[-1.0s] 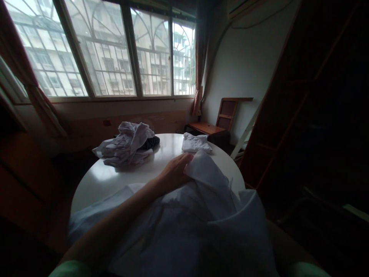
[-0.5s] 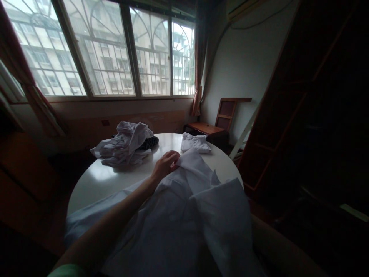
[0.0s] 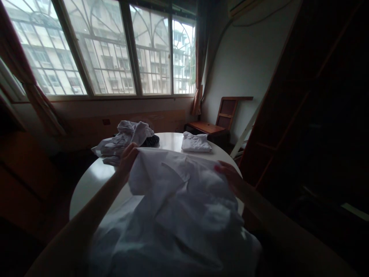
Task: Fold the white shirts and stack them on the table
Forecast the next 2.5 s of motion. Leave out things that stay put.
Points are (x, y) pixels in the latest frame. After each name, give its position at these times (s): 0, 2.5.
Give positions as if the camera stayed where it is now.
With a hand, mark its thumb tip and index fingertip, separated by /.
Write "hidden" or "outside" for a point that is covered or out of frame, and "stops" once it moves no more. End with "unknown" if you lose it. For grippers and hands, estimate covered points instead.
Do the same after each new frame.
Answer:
white long-sleeved shirt: (179, 208) (187, 205)
left hand: (144, 150)/(139, 155) (130, 165)/(124, 173)
right hand: (214, 166)/(212, 168) (219, 165)/(229, 167)

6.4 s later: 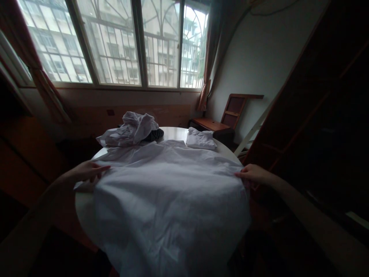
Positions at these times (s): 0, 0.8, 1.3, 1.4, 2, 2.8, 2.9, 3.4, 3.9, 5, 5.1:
white long-sleeved shirt: (173, 200) (172, 196) (172, 195) (172, 193) (177, 188) (178, 191) (177, 192) (177, 194) (179, 195) (179, 198) (179, 199)
right hand: (233, 172)/(242, 177) (215, 157)/(216, 158) (208, 154)/(210, 153) (209, 151)/(210, 150) (220, 126)/(221, 127) (211, 136)/(213, 132) (205, 144)/(209, 137) (196, 158)/(196, 156) (191, 157)/(191, 152) (211, 160)/(209, 156) (211, 160)/(209, 156)

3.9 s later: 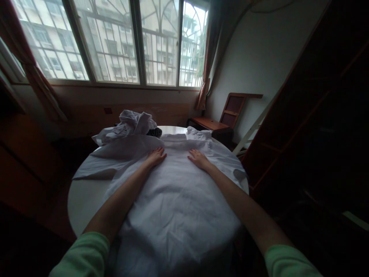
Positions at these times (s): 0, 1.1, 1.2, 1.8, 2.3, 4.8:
left hand: (166, 154)/(164, 149) (153, 158)/(155, 155) (148, 160)/(151, 157) (131, 157)/(134, 156) (131, 160)/(134, 160) (133, 176)/(136, 162)
right hand: (189, 156)/(189, 152) (209, 160)/(207, 156) (209, 160)/(207, 156) (210, 160)/(207, 156) (210, 160)/(207, 157) (214, 156)/(211, 155)

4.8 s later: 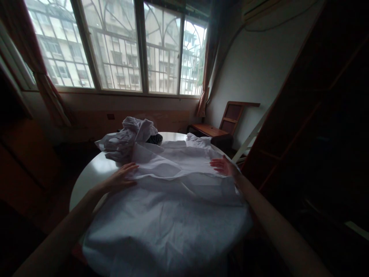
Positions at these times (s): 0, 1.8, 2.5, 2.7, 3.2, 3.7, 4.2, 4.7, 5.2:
white long-sleeved shirt: (172, 202) (168, 207) (169, 207) (169, 208) (169, 208) (169, 209) (170, 211) (170, 209) (167, 205)
left hand: (134, 181)/(137, 167) (114, 173)/(114, 173) (116, 175)/(125, 170) (115, 175)/(123, 169) (119, 174)/(130, 167) (141, 193)/(156, 183) (172, 218)/(186, 208) (148, 199)/(162, 186) (113, 175)/(121, 165)
right hand: (212, 163)/(209, 161) (223, 212)/(230, 214) (231, 222)/(243, 225) (232, 220)/(242, 222) (220, 204)/(224, 206) (197, 207)/(193, 198) (190, 197)/(184, 189) (187, 190)/(182, 188) (157, 158)/(157, 156)

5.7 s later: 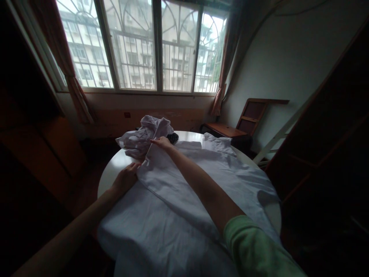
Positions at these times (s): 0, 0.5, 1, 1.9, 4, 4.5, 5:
white long-sleeved shirt: (184, 204) (184, 203) (184, 204) (188, 209) (196, 217) (192, 216) (190, 215)
left hand: (136, 173)/(142, 168) (133, 174)/(141, 165) (142, 163)/(145, 162) (157, 146)/(156, 147) (175, 229)/(180, 228) unknown
right hand: (150, 142)/(157, 145) (160, 143)/(158, 143) (161, 156)/(163, 157) (247, 223)/(259, 230) unknown

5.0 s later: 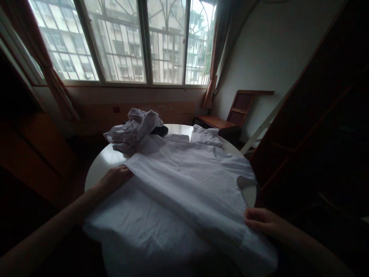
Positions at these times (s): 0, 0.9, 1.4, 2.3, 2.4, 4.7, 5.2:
right hand: (244, 221)/(248, 227) (244, 225)/(246, 228) (233, 212)/(234, 211) (226, 259)/(213, 258) (234, 260)/(224, 265) (204, 178)/(198, 170) (210, 177)/(200, 170)

